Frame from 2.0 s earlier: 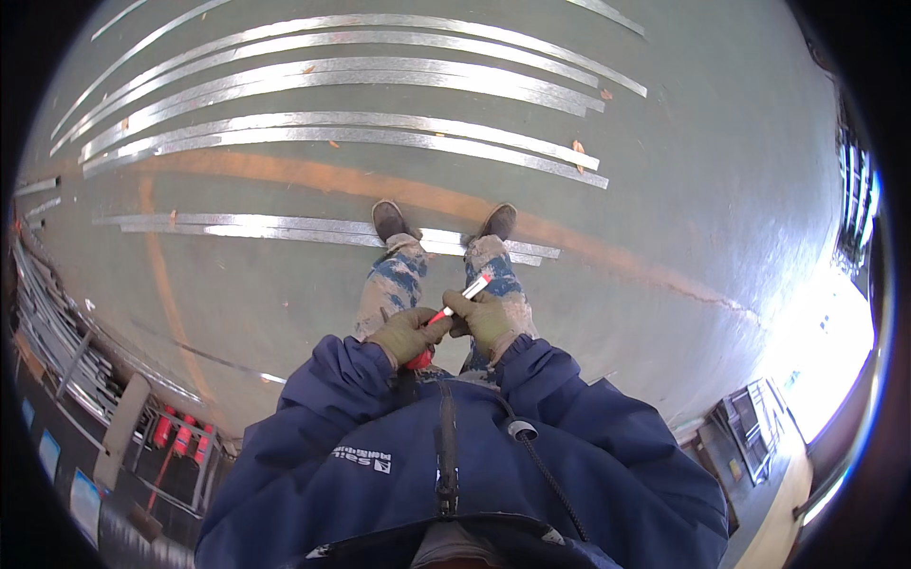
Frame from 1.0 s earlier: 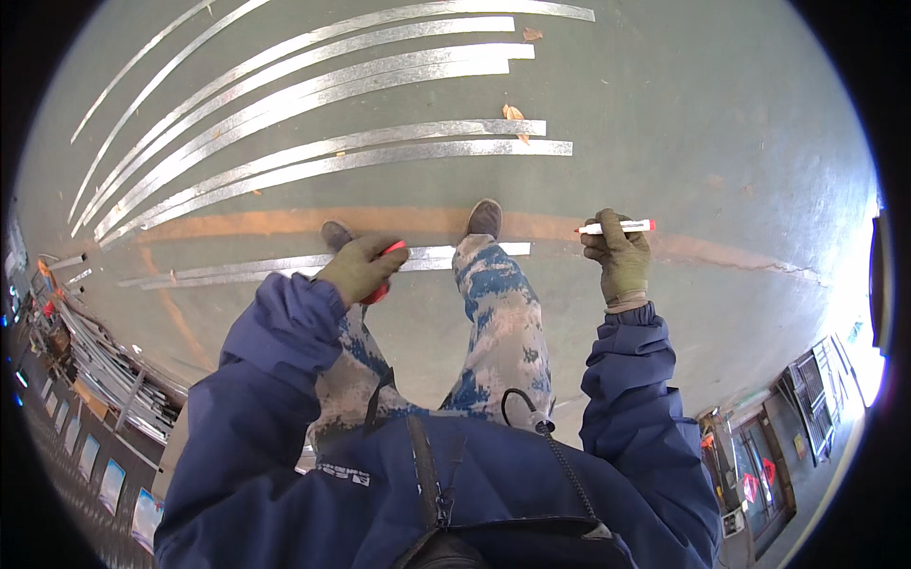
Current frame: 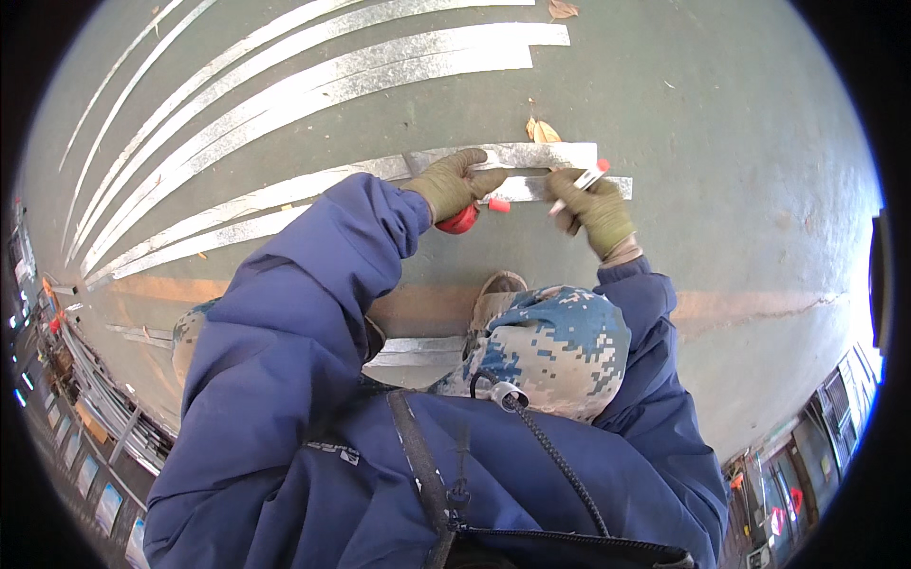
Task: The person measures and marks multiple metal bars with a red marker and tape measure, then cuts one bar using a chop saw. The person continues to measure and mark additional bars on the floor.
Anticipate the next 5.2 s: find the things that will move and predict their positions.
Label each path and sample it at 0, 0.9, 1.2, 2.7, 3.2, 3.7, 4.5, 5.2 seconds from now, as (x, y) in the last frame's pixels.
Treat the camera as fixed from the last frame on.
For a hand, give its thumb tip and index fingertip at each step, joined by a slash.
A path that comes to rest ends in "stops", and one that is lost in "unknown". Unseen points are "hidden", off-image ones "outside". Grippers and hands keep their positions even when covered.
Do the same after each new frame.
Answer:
white marker with red end: (581, 185) (629, 171) (626, 163) (607, 141) (609, 141) (656, 173) (549, 223) (580, 222)
red tape measure: (457, 219) (484, 192) (486, 190) (487, 190) (487, 188) (477, 202) (495, 231) (512, 258)
left hand: (502, 179)/(489, 167) (527, 170)/(510, 164) (521, 162)/(508, 158) (520, 165)/(501, 159) (520, 163)/(500, 157) (524, 182)/(508, 180) (500, 227)/(498, 210) (551, 232)/(548, 228)
right hand: (555, 179)/(552, 187) (606, 161)/(603, 170) (602, 151)/(599, 161) (584, 135)/(583, 141) (584, 134)/(585, 140) (643, 151)/(637, 151) (529, 213)/(527, 229) (571, 205)/(550, 215)

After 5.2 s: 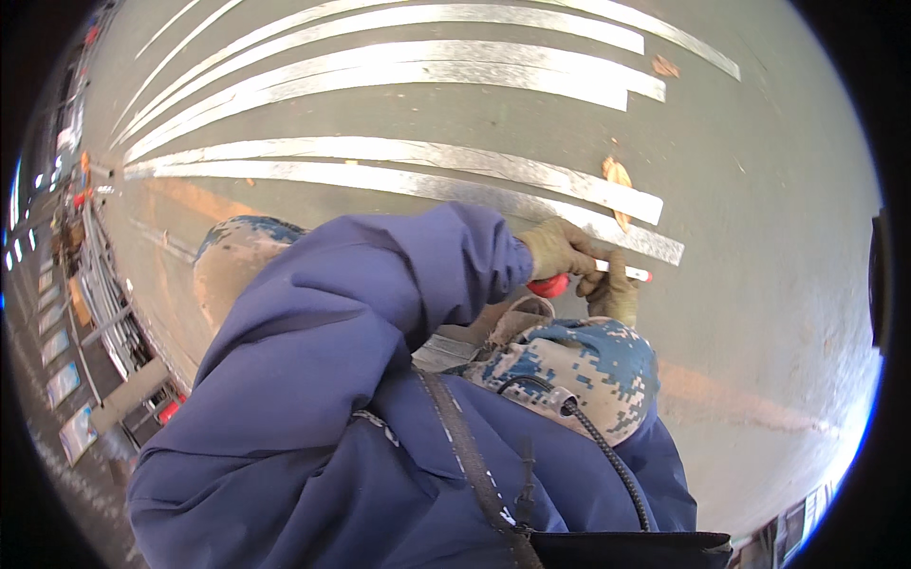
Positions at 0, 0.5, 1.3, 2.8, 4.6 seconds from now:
white marker with red end: (621, 270) (656, 174) (206, 534) (113, 438) (137, 438)
red marker cap: hidden hidden hidden (122, 448) (147, 443)
red tape measure: (548, 284) (580, 227) outside hidden hidden
left hand: (592, 270)/(590, 266) (630, 177)/(630, 183) (209, 552)/(253, 557) (118, 449)/(126, 440) (143, 444)/(146, 438)
right hand: (618, 251)/(595, 256) (635, 150)/(619, 164) (189, 520)/(226, 529) (117, 453)/(125, 449) (141, 444)/(145, 440)

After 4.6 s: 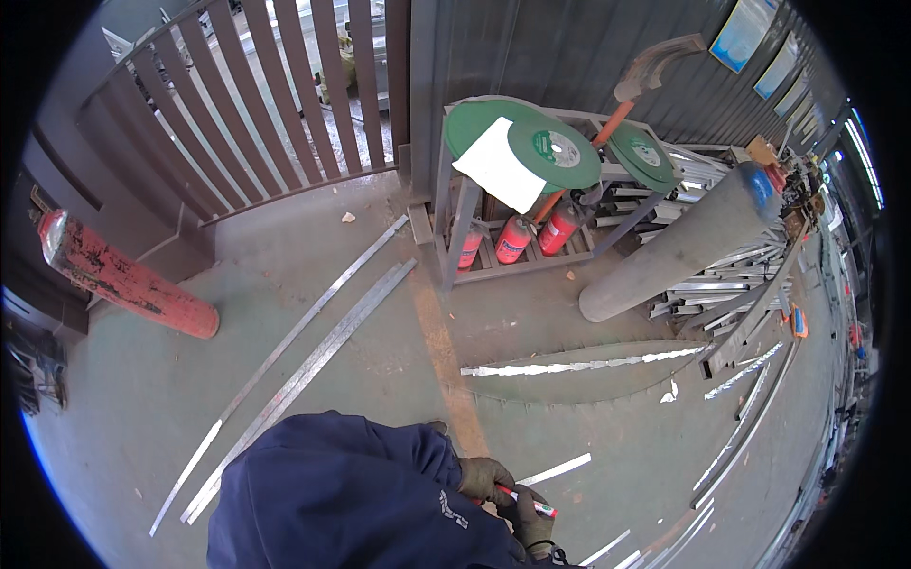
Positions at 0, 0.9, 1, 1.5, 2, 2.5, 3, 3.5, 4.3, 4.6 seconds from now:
white marker with red end: (532, 504) (541, 536) (543, 534) (540, 523) (511, 566) outside outside outside outside outside
red marker cap: (505, 491) (521, 518) (522, 515) (518, 504) (506, 545) outside outside outside outside outside
left hand: (508, 506)/(505, 499) (522, 532)/(518, 521) (522, 531)/(520, 519) (517, 521)/(514, 512) (498, 557)/(497, 553) outside outside outside outside outside
right hand: (523, 491)/(513, 490) (531, 520)/(523, 515) (532, 520)/(526, 514) (526, 510)/(525, 504) (519, 565)/(508, 554) outside outside outside outside outside

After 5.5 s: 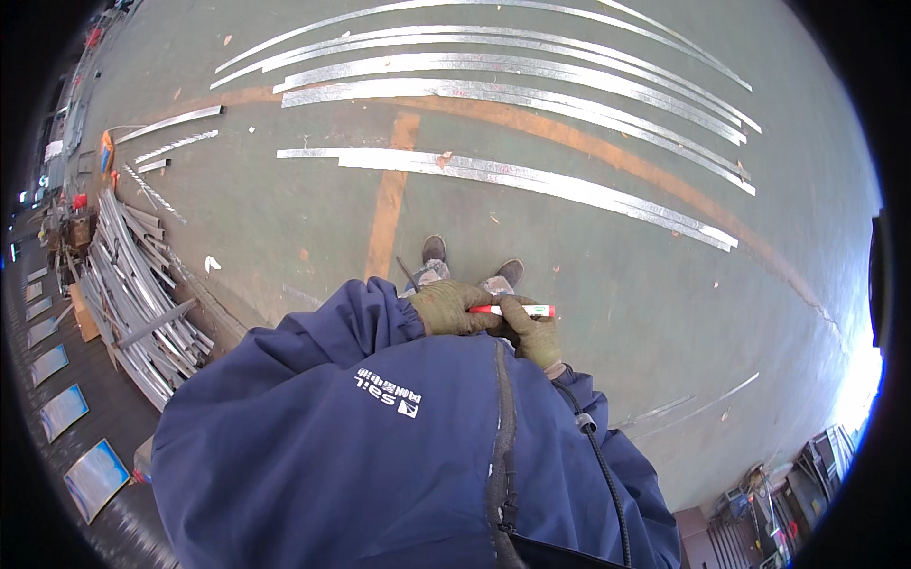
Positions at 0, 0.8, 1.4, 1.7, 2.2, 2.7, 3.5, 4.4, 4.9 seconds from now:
white marker with red end: (522, 310) (547, 222) (524, 116) (491, 116) (473, 121) (483, 120) stops
red marker cap: (480, 309) (504, 226) (491, 121) (470, 125) (471, 138) (484, 139) stops
red tape measure: hidden hidden (422, 129) (478, 98) (488, 108) (494, 123) (493, 133) (493, 140) (493, 140)
left hand: (498, 326)/(501, 309) (527, 230)/(524, 228) (461, 104)/(461, 115) (503, 75)/(512, 85) (512, 85)/(518, 94) (518, 100)/(525, 111) (519, 111)/(524, 119) stops
right hand: (506, 302)/(498, 302) (527, 215)/(519, 224) (508, 108)/(504, 121) (478, 114)/(479, 122) (468, 121)/(477, 111) (481, 123)/(483, 110) stops

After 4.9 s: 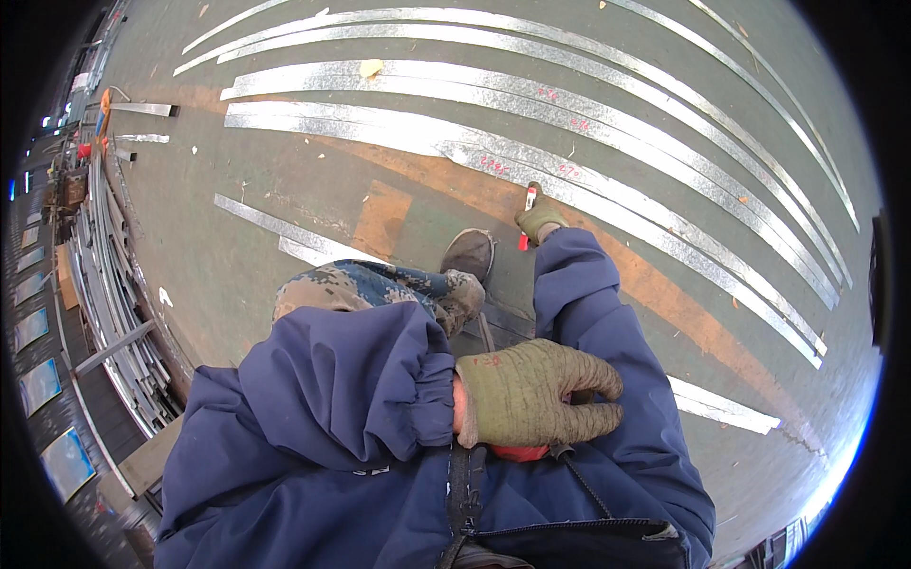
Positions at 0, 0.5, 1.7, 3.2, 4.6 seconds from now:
white marker with red end: (530, 205) (530, 204) (529, 204) (509, 230) (718, 286)
red marker cap: (524, 242) (524, 241) (522, 241) (497, 261) (676, 276)
red tape measure: (521, 450) (518, 448) (519, 445) (535, 424) (600, 368)
left hand: (611, 426)/(607, 394) (612, 426)/(607, 394) (610, 422)/(606, 391) (625, 394)/(620, 382) (670, 330)/(659, 294)
right hand: (524, 217)/(535, 184) (524, 215)/(535, 184) (524, 214)/(535, 183) (490, 233)/(501, 243) (724, 268)/(696, 267)

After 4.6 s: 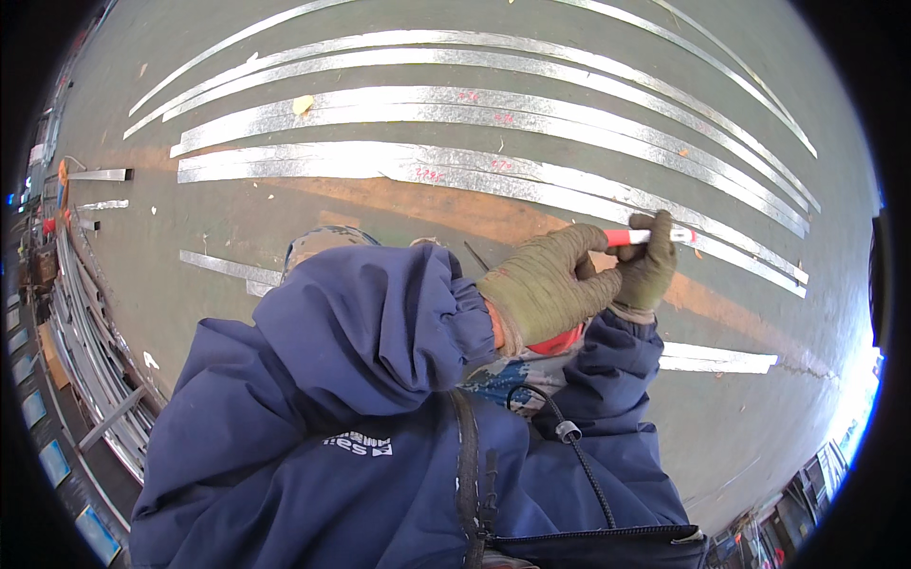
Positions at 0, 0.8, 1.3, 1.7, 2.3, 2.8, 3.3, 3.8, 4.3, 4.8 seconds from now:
white marker with red end: (660, 236) (646, 314) (498, 182) (440, 181) (485, 187) (499, 190) (507, 186) (506, 188) (510, 191) (520, 188)
red marker cap: (615, 238) (587, 325) (333, 263) (271, 321) (289, 319) (303, 332) (313, 335) (316, 341) (321, 343) (326, 348)
red tape measure: (555, 340) (518, 388) (355, 376) (301, 383) (310, 375) (325, 387) (326, 390) (331, 396) (334, 398) (339, 403)
left hand: (614, 288)/(599, 257) (598, 344)/(575, 331) (339, 273)/(377, 281) (266, 321)/(308, 314) (283, 314)/(323, 310) (309, 343)/(339, 317) (317, 351)/(347, 320) (323, 360)/(349, 322) (328, 364)/(354, 324) (333, 370)/(354, 321)
right hand: (665, 219)/(637, 224) (637, 299)/(613, 308) (482, 176)/(483, 171) (424, 176)/(432, 169) (466, 178)/(471, 177) (482, 183)/(488, 179) (490, 178)/(495, 177) (488, 182)/(494, 178) (492, 182)/(497, 183) (497, 180)/(503, 182)

